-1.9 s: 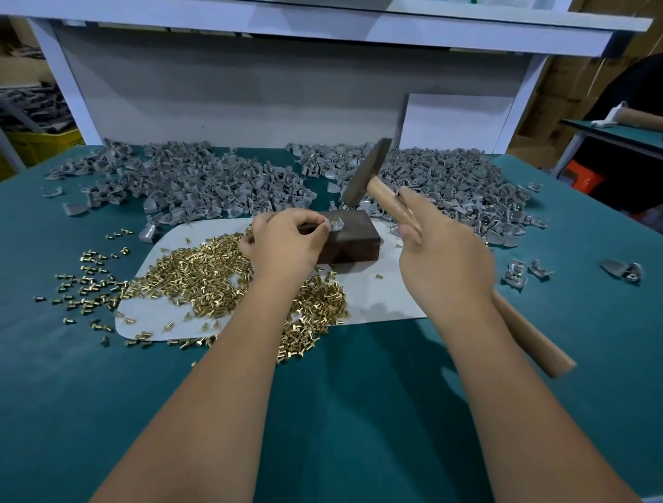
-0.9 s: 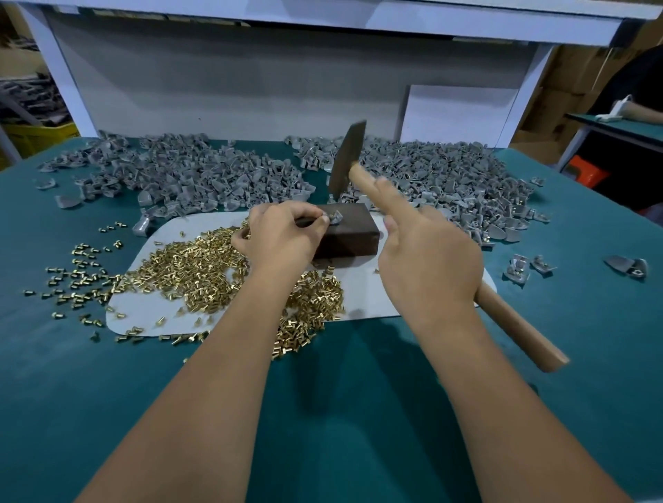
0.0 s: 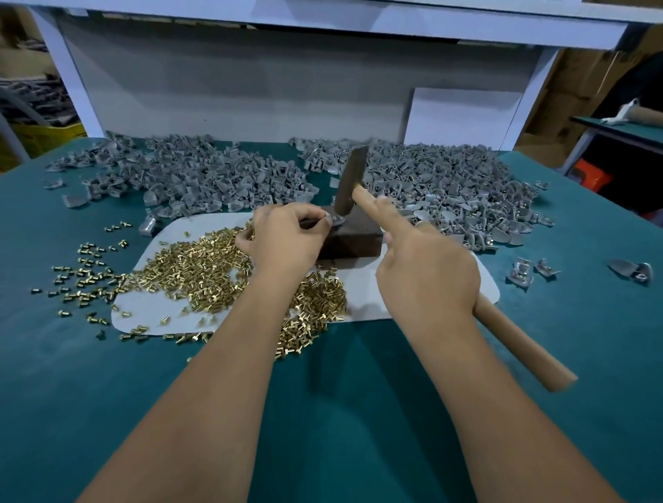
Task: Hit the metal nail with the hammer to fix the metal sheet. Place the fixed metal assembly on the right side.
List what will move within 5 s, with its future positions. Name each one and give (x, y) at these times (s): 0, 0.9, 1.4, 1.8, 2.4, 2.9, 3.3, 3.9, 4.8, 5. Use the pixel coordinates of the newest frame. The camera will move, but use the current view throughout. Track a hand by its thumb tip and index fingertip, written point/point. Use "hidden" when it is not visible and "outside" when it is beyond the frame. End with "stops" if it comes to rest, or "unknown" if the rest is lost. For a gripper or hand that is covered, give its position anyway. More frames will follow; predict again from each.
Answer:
wooden-handled hammer: (371, 207) (363, 207) (401, 184) (421, 217) (405, 229) (417, 243) (427, 254) stops
small grey metal piece: (336, 219) (337, 220) (338, 218) (340, 220) (348, 220) (340, 202) hidden hidden hidden hidden
small grey metal piece: hidden hidden hidden hidden hidden hidden hidden (275, 210) (312, 194) (319, 210)
left hand: (329, 214)/(330, 221) (332, 214)/(331, 223) (329, 212)/(334, 221) (332, 216)/(338, 221) (341, 214)/(342, 220) (328, 209)/(329, 194) (257, 188)/(264, 167) (260, 212)/(278, 202) (310, 203)/(314, 186) (318, 209)/(320, 199)
right hand: (395, 240)/(387, 181) (389, 240)/(379, 182) (421, 237)/(417, 175) (438, 241)/(437, 222) (403, 229)/(410, 221) (344, 192)/(341, 193) (310, 193)/(302, 185) (253, 278)/(244, 276) (319, 221)/(312, 218) (340, 223)/(333, 222)

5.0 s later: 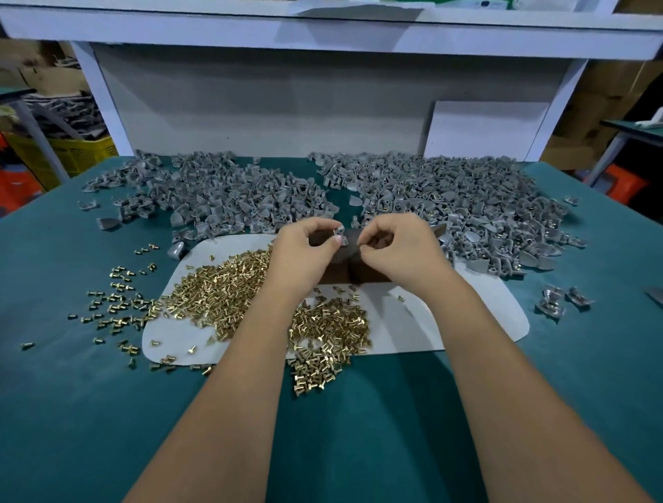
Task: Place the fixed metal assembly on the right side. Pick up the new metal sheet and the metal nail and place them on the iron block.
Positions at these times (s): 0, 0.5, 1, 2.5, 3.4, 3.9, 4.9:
small brass nail: (341, 242) (355, 243) (339, 248) hidden hidden hidden hidden
left hand: (340, 235)/(342, 224) (335, 234)/(340, 230) (332, 234)/(337, 230) (337, 229)/(341, 206) (331, 223)/(340, 228) (332, 230)/(338, 221) (346, 242)/(347, 243)
right hand: (363, 249)/(356, 250) (360, 242)/(353, 235) (343, 238)/(345, 244) (355, 233)/(350, 214) (341, 234)/(336, 227) (347, 230)/(343, 229) (356, 237)/(352, 239)

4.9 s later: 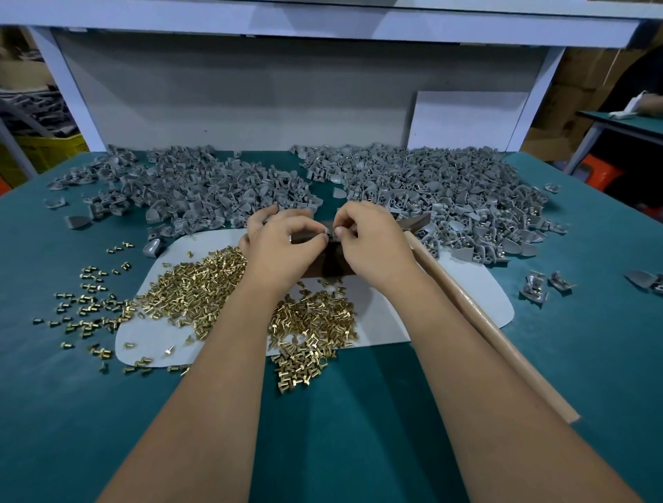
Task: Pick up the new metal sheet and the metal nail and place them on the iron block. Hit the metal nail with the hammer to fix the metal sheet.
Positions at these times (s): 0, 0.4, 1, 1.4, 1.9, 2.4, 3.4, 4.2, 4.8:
wooden-handled hammer: (439, 273) (439, 273) (439, 273) (439, 273) (439, 273) (439, 273) (423, 255) (372, 219) (367, 224)
right hand: (339, 228)/(335, 230) (338, 228)/(332, 231) (358, 219)/(337, 221) (333, 224)/(332, 229) (336, 224)/(333, 232) (353, 214)/(337, 219) (436, 276)/(442, 270) (394, 236)/(386, 197) (390, 241)/(380, 204)

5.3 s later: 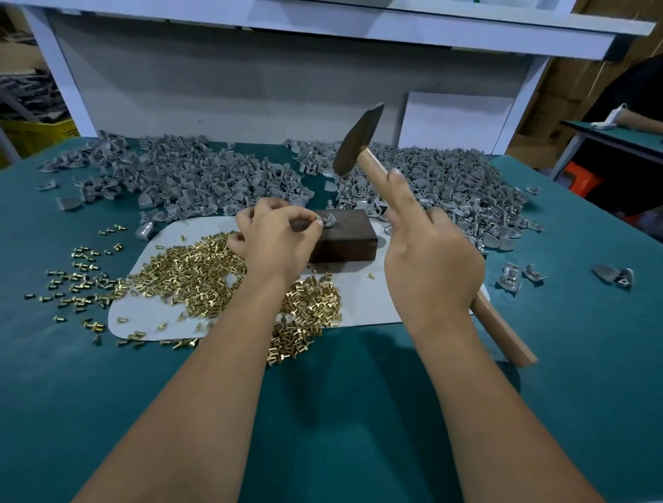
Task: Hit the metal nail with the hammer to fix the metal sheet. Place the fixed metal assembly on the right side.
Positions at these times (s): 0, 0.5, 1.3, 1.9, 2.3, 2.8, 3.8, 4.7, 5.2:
wooden-handled hammer: (379, 178) (368, 184) (363, 187) (360, 199) (354, 210) (412, 211) (424, 261) stops
small grey metal piece: (328, 221) (328, 220) (329, 219) (329, 219) (329, 221) (331, 222) (348, 218) (363, 204) hidden
left hand: (322, 220)/(320, 221) (323, 217)/(319, 225) (324, 218)/(320, 225) (325, 216)/(321, 224) (326, 218)/(322, 225) (328, 219)/(328, 227) (343, 221)/(342, 219) (319, 213)/(330, 211) (229, 208)/(244, 187)
right hand: (392, 223)/(392, 179) (385, 235)/(381, 188) (385, 241)/(377, 192) (384, 240)/(374, 190) (380, 234)/(369, 189) (431, 233)/(430, 210) (360, 226)/(362, 200) (355, 202)/(387, 163) (263, 266)/(262, 268)

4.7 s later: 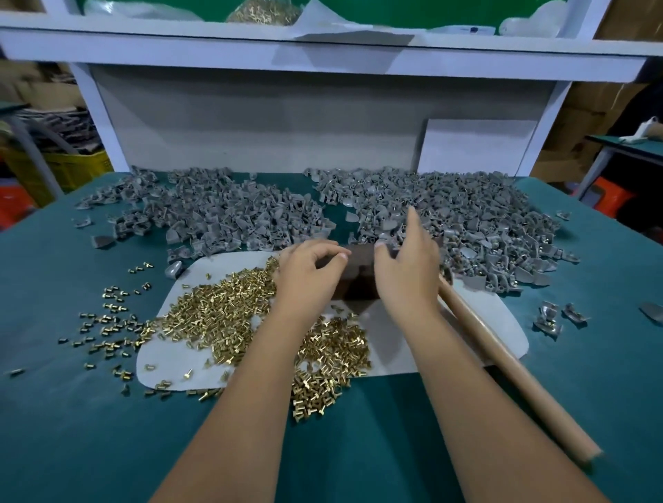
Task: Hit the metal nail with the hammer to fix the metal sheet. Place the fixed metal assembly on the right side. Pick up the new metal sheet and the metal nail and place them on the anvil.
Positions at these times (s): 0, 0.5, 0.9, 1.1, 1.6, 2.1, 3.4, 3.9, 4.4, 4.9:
small grey metal piece: hidden hidden hidden hidden (285, 221) (363, 259) (350, 262) stops
small brass nail: hidden hidden hidden hidden (288, 288) hidden hidden hidden (356, 262) (356, 261)
left hand: (343, 252)/(354, 250) (252, 247)/(268, 225) (259, 255)/(271, 232) (256, 251)/(275, 245) (287, 228)/(291, 212) (357, 266)/(366, 250) (346, 260)/(347, 257) (349, 261)/(347, 264) stops
right hand: (379, 240)/(411, 200) (288, 311)/(287, 311) (278, 321)/(273, 314) (281, 324)/(274, 326) (292, 290)/(284, 288) (370, 245)/(369, 238) (355, 254)/(352, 261) (358, 259)/(353, 261) (364, 249)/(353, 249) (356, 258)/(352, 261)

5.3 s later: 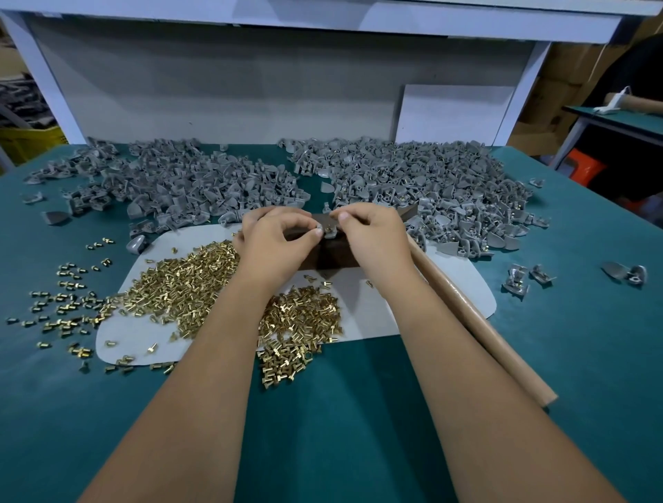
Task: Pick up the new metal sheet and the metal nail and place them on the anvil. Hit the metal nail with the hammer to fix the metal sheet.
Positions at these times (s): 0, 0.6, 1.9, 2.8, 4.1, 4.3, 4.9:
wooden-handled hammer: (428, 268) (428, 268) (407, 238) (356, 217) (410, 208) (411, 239) (427, 263)
right hand: (341, 214)/(326, 215) (326, 221)/(323, 227) (422, 258)/(428, 255) (386, 246)/(371, 194) (428, 237)/(428, 207) (425, 260)/(424, 257) (332, 218)/(329, 219)

